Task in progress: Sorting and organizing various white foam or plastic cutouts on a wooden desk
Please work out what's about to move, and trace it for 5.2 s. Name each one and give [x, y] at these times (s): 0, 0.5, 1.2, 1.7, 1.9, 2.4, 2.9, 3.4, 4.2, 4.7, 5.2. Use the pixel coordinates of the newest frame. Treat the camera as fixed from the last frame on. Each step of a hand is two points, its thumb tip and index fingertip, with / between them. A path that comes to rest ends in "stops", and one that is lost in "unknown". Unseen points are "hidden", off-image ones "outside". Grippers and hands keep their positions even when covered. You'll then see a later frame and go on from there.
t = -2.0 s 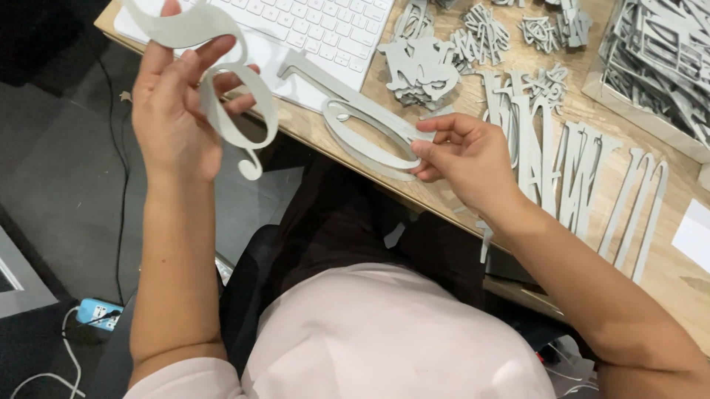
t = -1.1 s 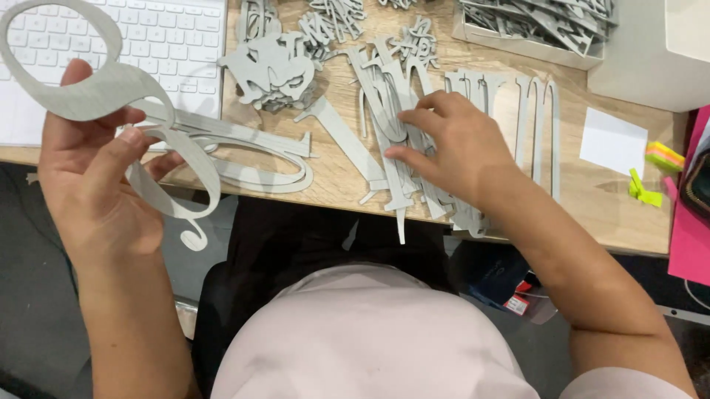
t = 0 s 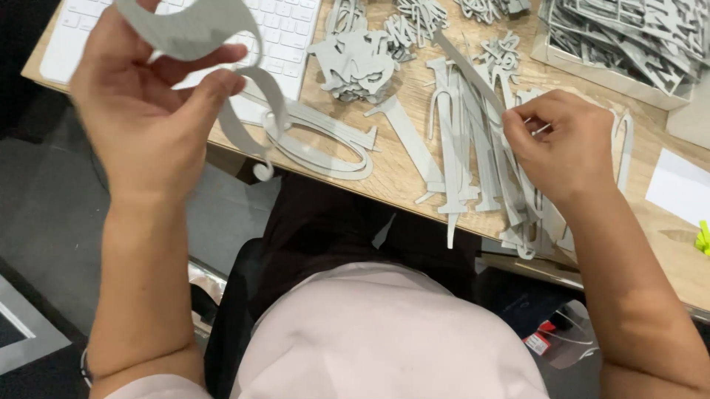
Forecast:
curly letter g cutout: [216, 44] [330, 114] [305, 115] [309, 122] stops
thin long letter L cutout: [483, 89] [542, 62] [435, 129] [436, 143] [440, 147] [450, 109] [280, 61] [244, 76] [293, 119] stops
narrow U-shaped letter cutout: [499, 155] [512, 108] [411, 128] [407, 131] [423, 161] [375, 148] [308, 130] [293, 139] hidden hidden hidden
wide numeral 1 cutout: [413, 146] [413, 146] [413, 146] [413, 146] [413, 146] [413, 146] [413, 146] [413, 146] [413, 146] [413, 184] [422, 199]
left hand: [241, 68]/[190, 5] [290, 124]/[337, 123] [284, 152]/[330, 141] [344, 136]/[362, 129] [380, 143]/[410, 136] [401, 112]/[415, 106] [326, 151]/[326, 127] [304, 154]/[305, 136] [412, 219]/[406, 166] [423, 215]/[432, 186] [426, 225]/[446, 218]
right hand: [511, 112]/[508, 121] [557, 83]/[550, 97] [443, 177]/[454, 181] [481, 140]/[501, 149] [479, 137]/[503, 154] [509, 131]/[506, 146] [442, 117]/[427, 100] [352, 130]/[336, 131] [430, 227]/[438, 174] [450, 214]/[458, 177] [498, 180]/[499, 163]

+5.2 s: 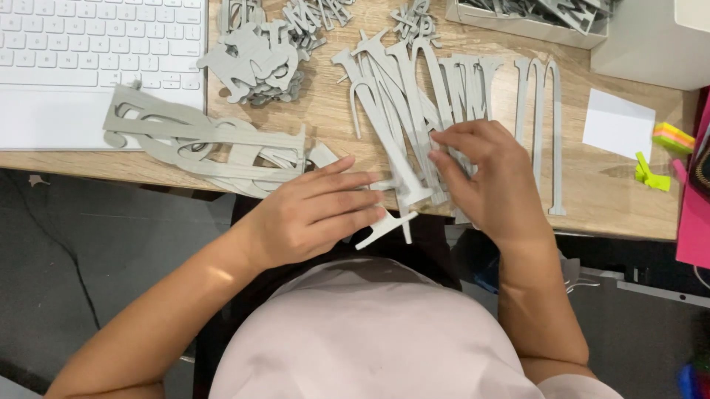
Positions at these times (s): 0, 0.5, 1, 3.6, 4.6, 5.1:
wide numeral 1 cutout: [353, 194] [243, 180] [208, 158] [199, 162] stops
curly letter f cutout: hidden hidden hidden [297, 8] [217, 65] [179, 109]
tall hooked letter cutout: [440, 94] [440, 94] [440, 94] hidden [395, 77] [391, 101]
left hand: [362, 221]/[381, 209] [301, 208]/[302, 196] [293, 172]/[298, 148] [145, 5]/outside [70, 57]/[61, 48] [51, 53]/[48, 50]
right hand: [432, 155]/[431, 137] [419, 192]/[420, 172] [396, 211]/[399, 200] [398, 149]/[417, 137] [436, 108]/[441, 110] [424, 121]/[425, 119]

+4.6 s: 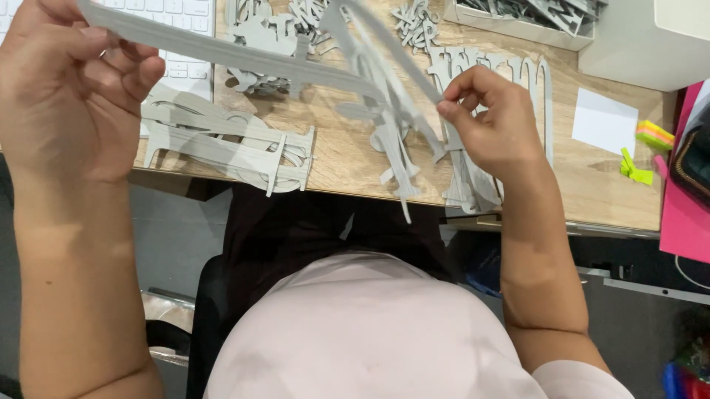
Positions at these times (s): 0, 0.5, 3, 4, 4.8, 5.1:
curly letter f cutout: [238, 55] [199, 98] [148, 179] [112, 197] [121, 223] [150, 201]
tall hooked letter cutout: [405, 72] [401, 95] [413, 120] stops
stack of large letter cutouts: [222, 141] [222, 141] [222, 141] [209, 130] [287, 124] [287, 145]
left hand: [100, 42]/[93, 32] [79, 38]/[77, 34] [49, 163]/[38, 157] outside outside [28, 174]/[19, 174]
right hand: [442, 103]/[447, 105] [430, 116]/[432, 114] outside [225, 199]/[207, 116] [311, 143]/[318, 123] [304, 161]/[276, 127]

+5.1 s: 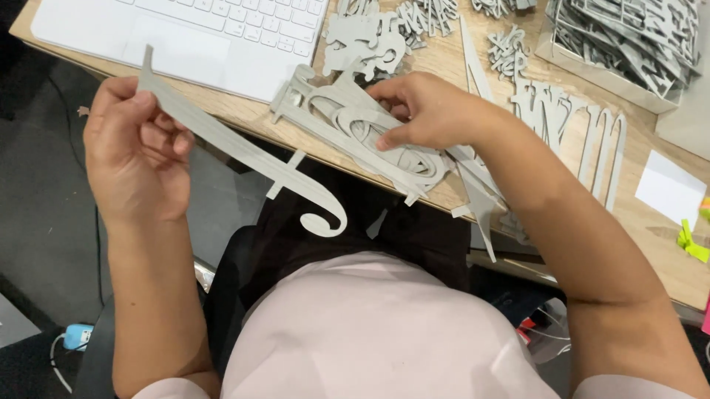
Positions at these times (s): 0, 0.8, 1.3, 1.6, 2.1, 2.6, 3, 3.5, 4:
curly letter f cutout: [238, 150] [482, 121] [491, 127] [493, 114] [471, 100] stops
stack of large letter cutouts: [361, 133] [370, 138] [372, 140] [380, 131] [361, 135] [361, 143] [358, 147] [367, 151] [366, 150]
left hand: [147, 100]/[139, 97] [391, 187]/[407, 116] [375, 182]/[402, 129] [378, 157]/[398, 153] [376, 171]/[379, 171] [366, 174]/[358, 177] [363, 170]/[370, 167] [369, 159]/[360, 172] [358, 144]/[380, 142]
right hand: [376, 150]/[355, 114] [505, 130]/[495, 115] [516, 144]/[509, 127] [493, 147]/[499, 133] [414, 169]/[425, 153] [418, 168]/[432, 130] [425, 154]/[431, 146] [412, 219]/[408, 203] [456, 152]/[467, 131]

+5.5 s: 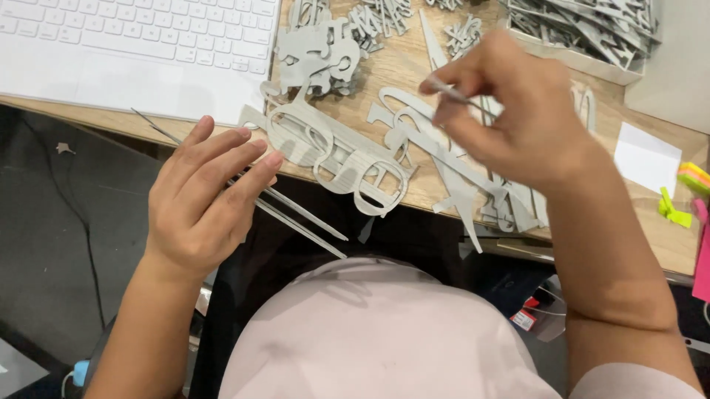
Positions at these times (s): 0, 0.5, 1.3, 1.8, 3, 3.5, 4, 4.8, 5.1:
curly letter f cutout: [472, 102] [309, 137] hidden hidden hidden hidden hidden hidden hidden
stack of large letter cutouts: [277, 183] [285, 181] [316, 167] [329, 159] [317, 190] [324, 191] [315, 183] [236, 156] [232, 159]
broad serif letter cutout: hidden hidden hidden hidden [340, 136] [340, 136] [342, 134] [328, 132] [327, 154]
left hand: [270, 164]/[278, 157] [266, 162]/[292, 148] [307, 174]/[304, 166] [321, 151]/[319, 151] [301, 168]/[304, 186] [320, 180]/[317, 192] [311, 174]/[318, 182] [220, 143]/[241, 163] [240, 145]/[254, 157]
right hand: [441, 93]/[456, 100] [329, 144]/[306, 146] [363, 148]/[367, 140] [376, 160]/[379, 149] [395, 163]/[385, 149] [408, 126]/[398, 127] [371, 147]/[382, 142] [350, 192]/[355, 151] [372, 191]/[358, 176]

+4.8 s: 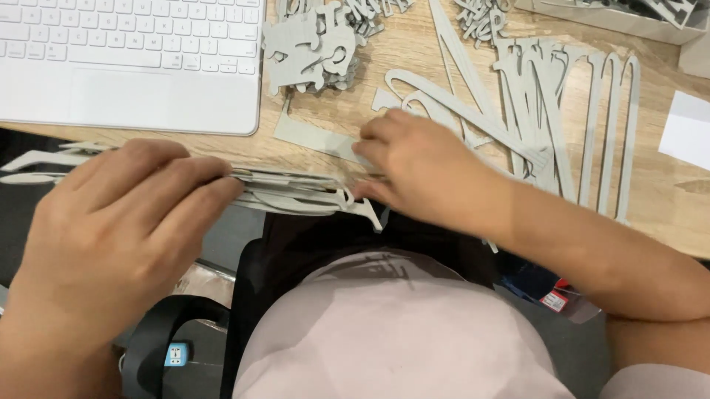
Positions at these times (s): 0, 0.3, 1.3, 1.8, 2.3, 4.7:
tall hooked letter cutout: [472, 116] [472, 116] [477, 110] [478, 109] [489, 100] hidden
stack of large letter cutouts: [216, 183] [221, 178] [311, 121] [292, 157] [279, 159] [255, 174]
broad serif letter cutout: [322, 139] [321, 164] [385, 120] hidden hidden hidden
left hand: [197, 172]/[224, 188] [222, 168]/[239, 179] [318, 103]/[337, 132] [269, 158]/[288, 162] [251, 161]/[277, 168] [233, 188]/[264, 176]
right hand: [353, 197]/[357, 151] [377, 195]/[361, 179] [421, 133]/[410, 132] [493, 128]/[497, 119] [495, 116]/[501, 94] unknown

